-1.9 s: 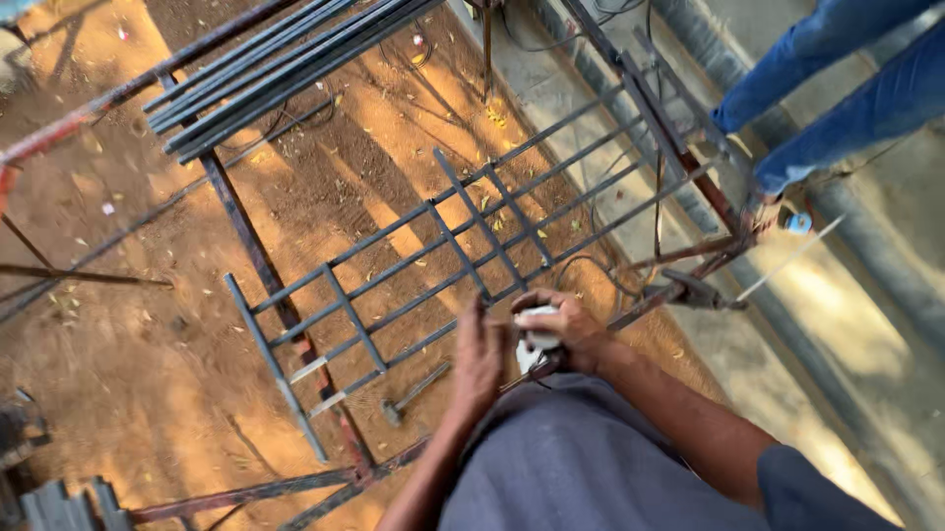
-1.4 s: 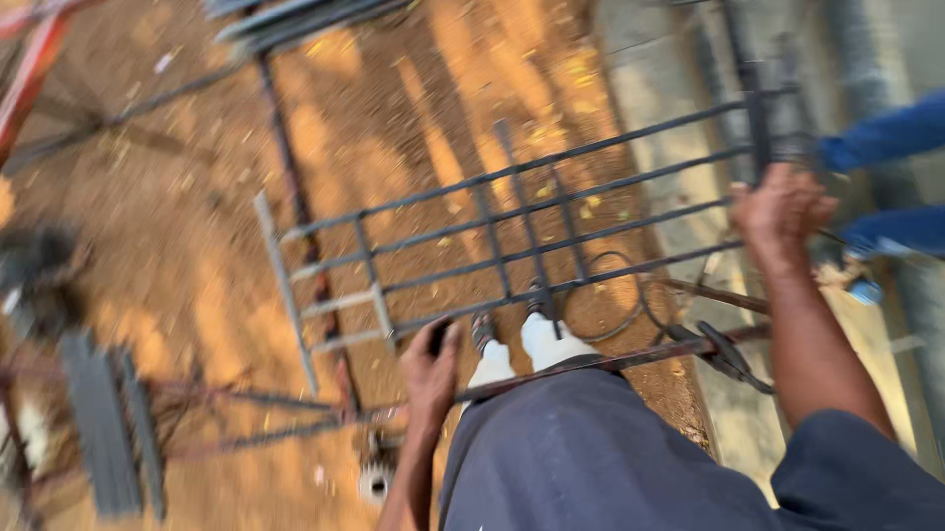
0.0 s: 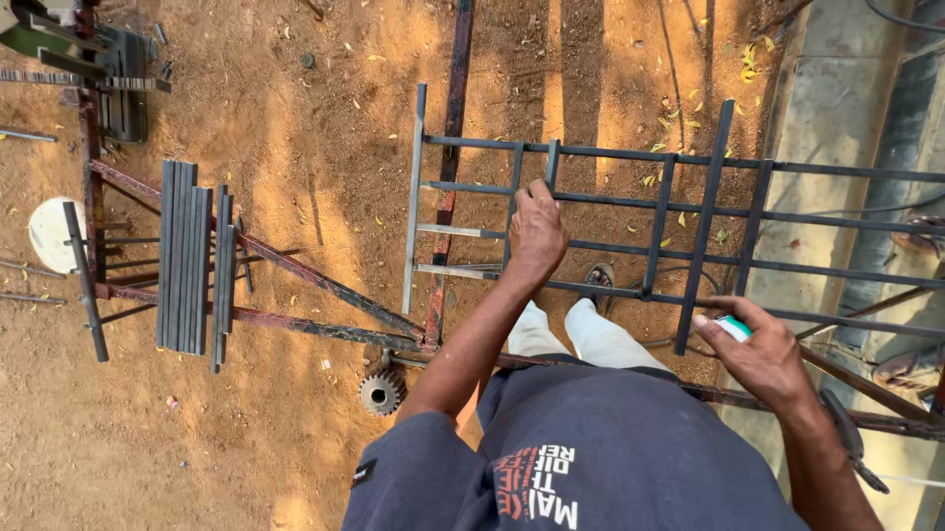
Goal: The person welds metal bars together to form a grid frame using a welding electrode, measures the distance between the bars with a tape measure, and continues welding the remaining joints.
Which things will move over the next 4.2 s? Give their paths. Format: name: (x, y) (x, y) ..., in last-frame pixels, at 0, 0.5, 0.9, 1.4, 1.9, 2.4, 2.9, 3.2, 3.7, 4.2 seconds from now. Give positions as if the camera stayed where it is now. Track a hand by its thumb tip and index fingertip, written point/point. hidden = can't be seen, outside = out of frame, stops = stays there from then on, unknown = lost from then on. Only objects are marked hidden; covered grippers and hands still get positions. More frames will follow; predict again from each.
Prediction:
white and green tape measure: (731, 329) (726, 301) (786, 336) (810, 313) (824, 299) (834, 289) (812, 206) (807, 203) (795, 202) (788, 201)
right hand: (698, 325)/(711, 304) (706, 302)/(704, 276) (773, 361)/(737, 308) (938, 425)/(890, 479) (917, 398)/(853, 461) (799, 301)/(780, 279) (780, 226)/(786, 213) (780, 220)/(783, 211) (768, 208)/(770, 206) (769, 206)/(766, 203)

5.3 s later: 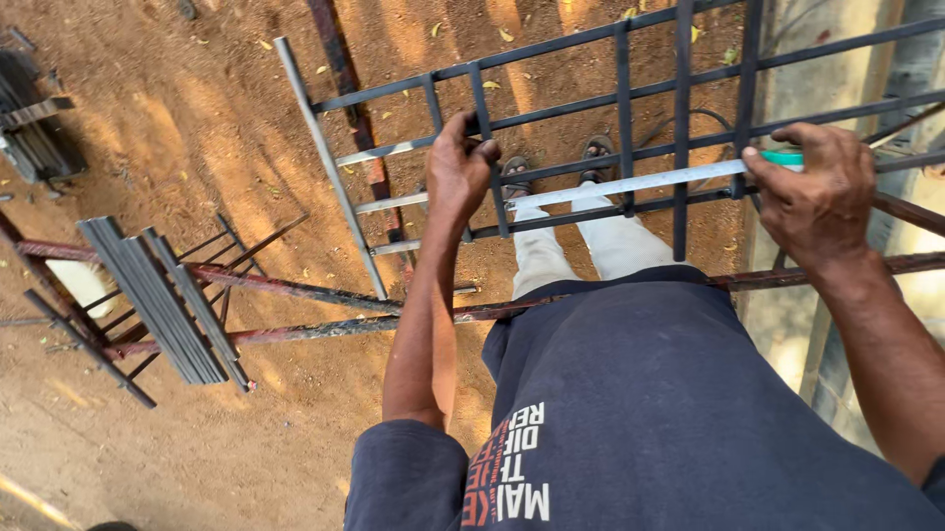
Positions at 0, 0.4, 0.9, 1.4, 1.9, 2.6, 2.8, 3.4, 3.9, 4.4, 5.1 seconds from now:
white and green tape measure: (780, 161) (778, 164) (779, 162) (778, 161) (824, 137) (808, 41) (806, 30) (799, 20) (795, 21) stops
right hand: (755, 168)/(754, 166) (763, 171)/(747, 167) (764, 170)/(748, 167) (762, 168)/(749, 166) (803, 156)/(789, 149) (791, 78)/(785, 66) (791, 63)/(782, 57) (775, 38)/(765, 40) stops

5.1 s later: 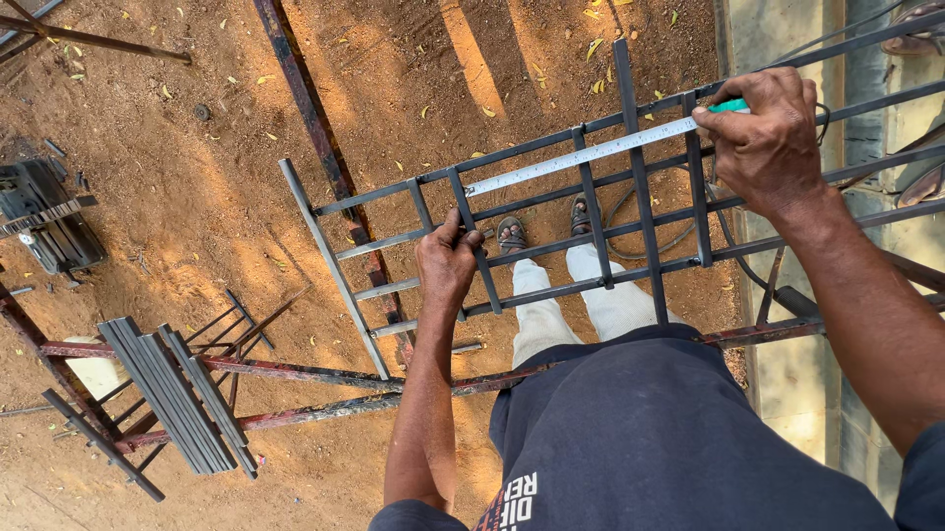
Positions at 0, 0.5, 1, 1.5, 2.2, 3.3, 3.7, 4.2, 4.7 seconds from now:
white and green tape measure: (727, 109) (739, 117) (751, 223) (740, 235) (734, 240) (730, 239) (712, 203) (697, 190) (695, 199)
short square metal bar: (474, 240) (476, 241) (477, 235) (477, 233) (475, 234) (476, 223) (477, 216) (477, 218) (481, 208)
left hand: (473, 235)/(460, 210) (474, 234)/(471, 215) (476, 232)/(474, 213) (475, 226)/(471, 204) (474, 228)/(463, 201) (474, 214)/(466, 188) (476, 208)/(467, 181) (476, 206)/(476, 196) (483, 197)/(465, 172)
right hand: (711, 125)/(703, 127) (718, 136)/(711, 137) (744, 241)/(732, 234) (725, 246)/(716, 246) (718, 247)/(707, 248) (723, 229)/(730, 196) (711, 197)/(731, 166) (684, 188)/(724, 149) (535, 300)/(529, 286)

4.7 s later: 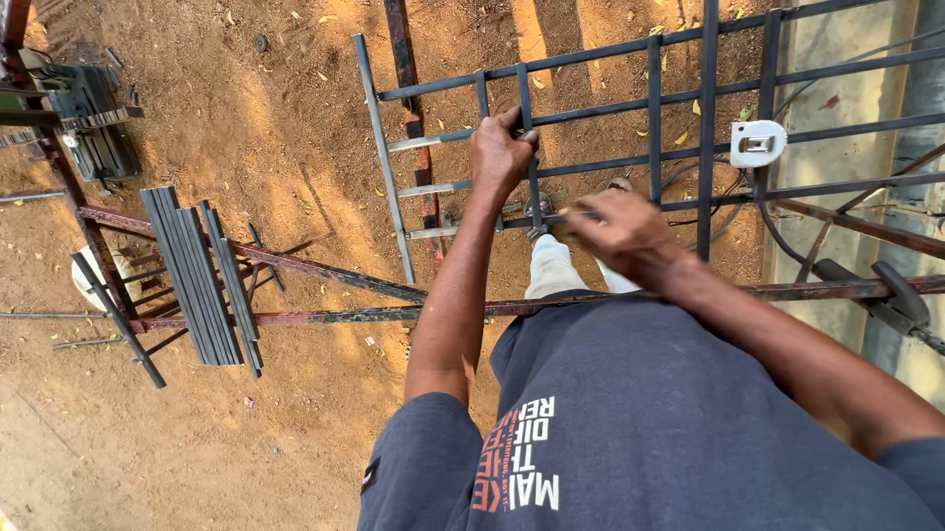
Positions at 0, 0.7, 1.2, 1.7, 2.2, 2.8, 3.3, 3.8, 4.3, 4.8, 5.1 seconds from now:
short square metal bar: (530, 146) (536, 137) (537, 135) (535, 134) (531, 137) (513, 138) (516, 131) (524, 127) (527, 132) stops
black welding electrode holder with rod: (883, 299) (883, 299) (883, 299) (883, 299) (883, 299) (896, 303) (885, 320) (731, 237) (612, 189) (594, 191) (596, 191)
right hand: (575, 227)/(572, 212) (545, 232)/(534, 216) (548, 226)/(538, 213) (546, 224)/(536, 209) (771, 217)/(769, 229) (925, 258)/(912, 295) (939, 305)/(933, 316) (668, 263)/(742, 199) (554, 237)/(651, 146) (547, 238)/(630, 144) (549, 240)/(632, 146)

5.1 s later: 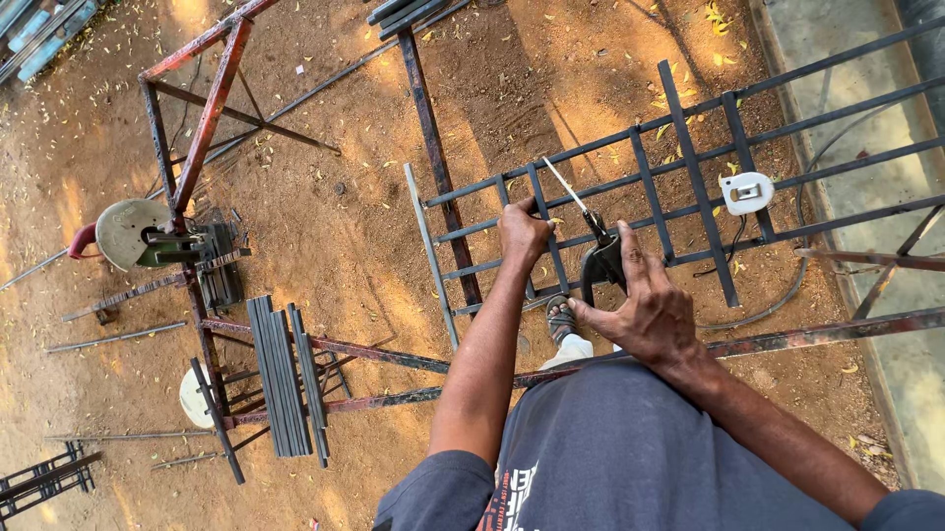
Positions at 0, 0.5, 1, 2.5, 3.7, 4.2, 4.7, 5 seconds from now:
short square metal bar: (549, 229) (550, 231) (549, 228) (542, 230) (535, 231) (528, 230) (534, 221) (539, 220)
black welding electrode holder with rod: (602, 261) (601, 266) (607, 257) (613, 253) (606, 249) (623, 275) (569, 415) (540, 431)
left hand: (549, 225)/(533, 200) (549, 225)/(545, 210) (554, 222)/(533, 198) (546, 225)/(534, 201) (535, 221)/(524, 212) (530, 224)/(513, 206) (528, 216)/(524, 211) (540, 207)/(527, 201)
right hand: (572, 309)/(626, 222) (573, 314)/(624, 226) (575, 308)/(631, 220) (572, 302)/(629, 217) (567, 295)/(619, 216) (577, 318)/(646, 243) (531, 425)/(598, 384) (529, 439)/(556, 406)

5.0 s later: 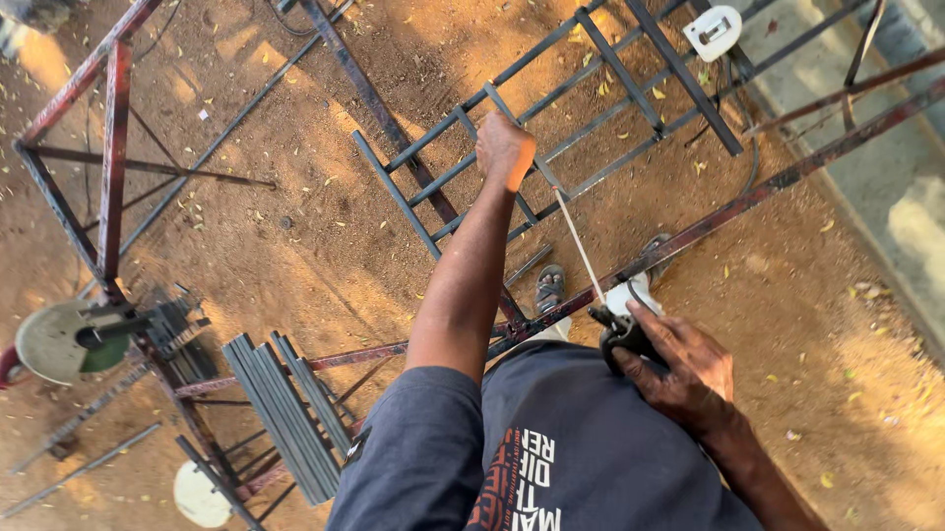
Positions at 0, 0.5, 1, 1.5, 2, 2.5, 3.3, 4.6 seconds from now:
black welding electrode holder with rod: (628, 335) (606, 346) (605, 342) stops
right hand: (614, 354)/(634, 303) (599, 370)/(609, 322) (597, 365)/(607, 319) (600, 359)/(615, 314) (595, 366)/(607, 320) (598, 361)/(608, 320) (597, 367)/(607, 318) (591, 357)/(606, 309)

